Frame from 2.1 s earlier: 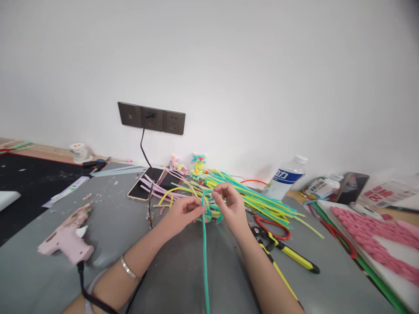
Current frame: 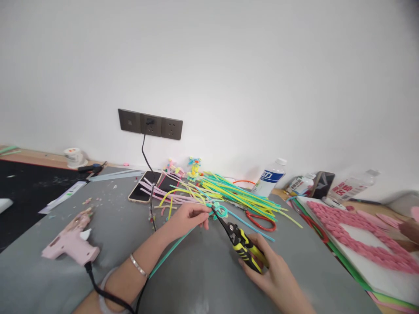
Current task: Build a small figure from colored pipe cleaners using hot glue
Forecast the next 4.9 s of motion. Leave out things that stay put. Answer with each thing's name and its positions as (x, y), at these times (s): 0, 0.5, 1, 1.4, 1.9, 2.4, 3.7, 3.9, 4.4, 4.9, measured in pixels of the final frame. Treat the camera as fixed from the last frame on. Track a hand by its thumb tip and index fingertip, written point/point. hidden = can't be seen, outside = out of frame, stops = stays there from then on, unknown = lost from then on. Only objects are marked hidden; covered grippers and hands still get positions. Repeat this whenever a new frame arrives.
black and yellow snips: (240, 240) (239, 251) (238, 248) (263, 239) (260, 232) stops
long teal pipe cleaner: (172, 249) (178, 253) (176, 262) (195, 246) (189, 184) (196, 188) stops
small teal pipe cleaner loop: (220, 211) (222, 218) (219, 212) (218, 223) (218, 223) (218, 223) (208, 204) stops
left hand: (211, 215)/(213, 223) (214, 227)/(216, 229) (214, 226)/(211, 231) (203, 198)/(198, 201) (181, 184)/(179, 186) (186, 186)/(182, 179) (208, 202)/(203, 211) (211, 209)/(206, 210) (209, 203)/(204, 211) (211, 206)/(203, 215)
right hand: (241, 259)/(242, 245) (246, 275)/(240, 254) (246, 272)/(239, 250) (261, 256)/(263, 244) (262, 241)/(270, 232) (220, 230)/(219, 229) (207, 201)/(208, 204) (205, 202)/(209, 205) (208, 201)/(208, 202) (207, 204)/(207, 206)

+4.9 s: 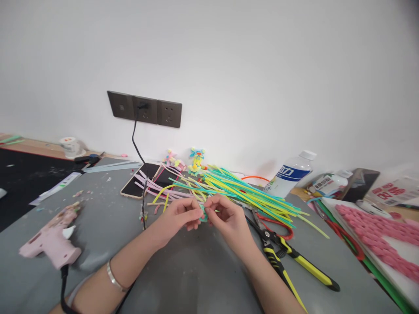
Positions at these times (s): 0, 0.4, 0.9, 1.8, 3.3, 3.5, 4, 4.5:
small teal pipe cleaner loop: (203, 212) (202, 215) (201, 218) (202, 218) (205, 218) (203, 215) (203, 212) (211, 201)
left hand: (208, 211)/(198, 220) (208, 212)/(196, 222) (207, 210)/(198, 222) (206, 208)/(201, 219) (206, 211)/(199, 217) (203, 208)/(194, 213) (204, 206)/(195, 212) (203, 209)/(205, 205)
right hand: (204, 207)/(204, 208) (204, 207)/(203, 212) (204, 209)/(202, 214) (204, 211)/(204, 213) (207, 209)/(207, 217) (207, 209)/(206, 216) (208, 208)/(208, 213) (215, 196)/(215, 202)

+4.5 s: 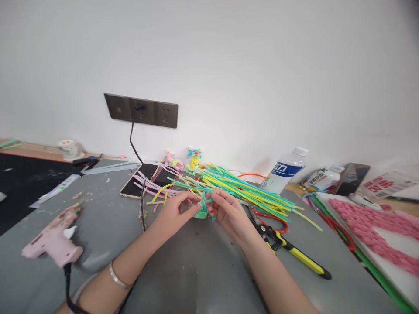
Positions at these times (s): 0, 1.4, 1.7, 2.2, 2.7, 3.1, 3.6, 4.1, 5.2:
small teal pipe cleaner loop: (207, 197) (213, 199) (212, 199) (213, 202) hidden hidden hidden hidden hidden
green and yellow pipe cleaner figure: (201, 212) (203, 197) (203, 197) (205, 200) (200, 194) (200, 192) (204, 195) (205, 197) (208, 198)
left hand: (201, 206)/(202, 202) (205, 216)/(204, 197) (205, 215)/(205, 197) (205, 218)/(206, 198) (200, 208)/(201, 196) (203, 211)/(201, 195) stops
right hand: (211, 193)/(212, 199) (213, 192)/(216, 198) (212, 192)/(216, 198) (213, 192)/(216, 199) (208, 197)/(206, 196) (202, 204)/(205, 194) (203, 203)/(211, 207) (203, 205)/(207, 202) (206, 205)/(209, 205)

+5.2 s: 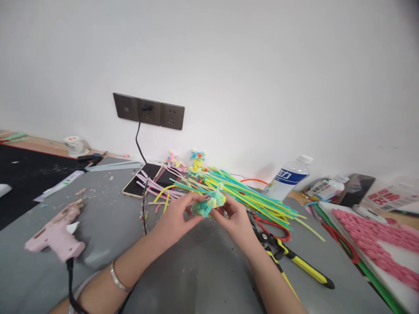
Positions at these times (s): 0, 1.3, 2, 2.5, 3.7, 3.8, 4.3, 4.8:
green and yellow pipe cleaner figure: (211, 201) (209, 198) (210, 198) (206, 195) (203, 201) (203, 201) (203, 203) (206, 209)
right hand: (208, 208)/(211, 208) (212, 202)/(213, 204) (205, 207)/(212, 208) (211, 200)/(211, 199) (206, 207)/(205, 205) (206, 209)/(205, 207) (209, 208)/(211, 207) (212, 211)/(211, 212)

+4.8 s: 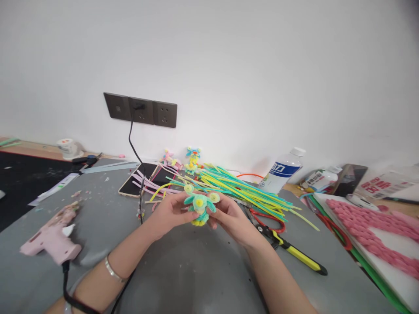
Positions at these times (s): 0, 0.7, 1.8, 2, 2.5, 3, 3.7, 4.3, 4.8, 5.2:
green and yellow pipe cleaner figure: (200, 205) (202, 206) (202, 198) (203, 197) (202, 194) (201, 194) (202, 202) (201, 206) (202, 202) (201, 197)
left hand: (202, 214)/(206, 202) (204, 214)/(207, 206) (201, 207)/(197, 196) (202, 206)/(198, 201) (198, 201)/(198, 199) (198, 208)/(196, 197) (199, 217)/(197, 199) (199, 214)/(200, 207) (200, 216)/(196, 200) (200, 207)/(192, 197)
right hand: (206, 207)/(205, 208) (206, 205)/(206, 202) (199, 208)/(197, 201) (199, 206)/(197, 200) (201, 202)/(199, 197) (201, 201)/(201, 193) (208, 194)/(205, 188) (199, 203)/(196, 190) (197, 207)/(196, 189) (197, 204)/(204, 196)

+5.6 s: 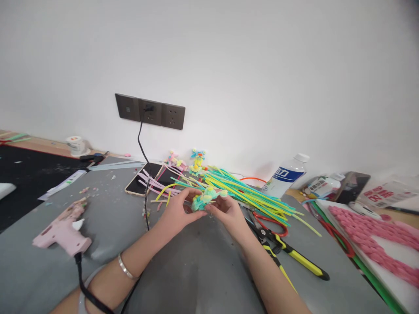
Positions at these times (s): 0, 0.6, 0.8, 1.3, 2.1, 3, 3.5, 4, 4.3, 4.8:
left hand: (205, 212)/(203, 196) (204, 212)/(202, 197) (204, 211)/(202, 196) (204, 207)/(206, 197) (204, 203)/(206, 198) (207, 202)/(200, 199) (207, 205)/(197, 200) (207, 204)/(198, 199) (205, 200)/(196, 195) (205, 200)/(195, 194)
right hand: (205, 205)/(207, 196) (205, 204)/(207, 199) (204, 205)/(206, 199) (210, 198)/(209, 197) (210, 198)/(211, 197) (205, 202)/(205, 204) (205, 203)/(203, 205) (207, 204)/(204, 208) (206, 204)/(207, 211) (207, 205)/(208, 208)

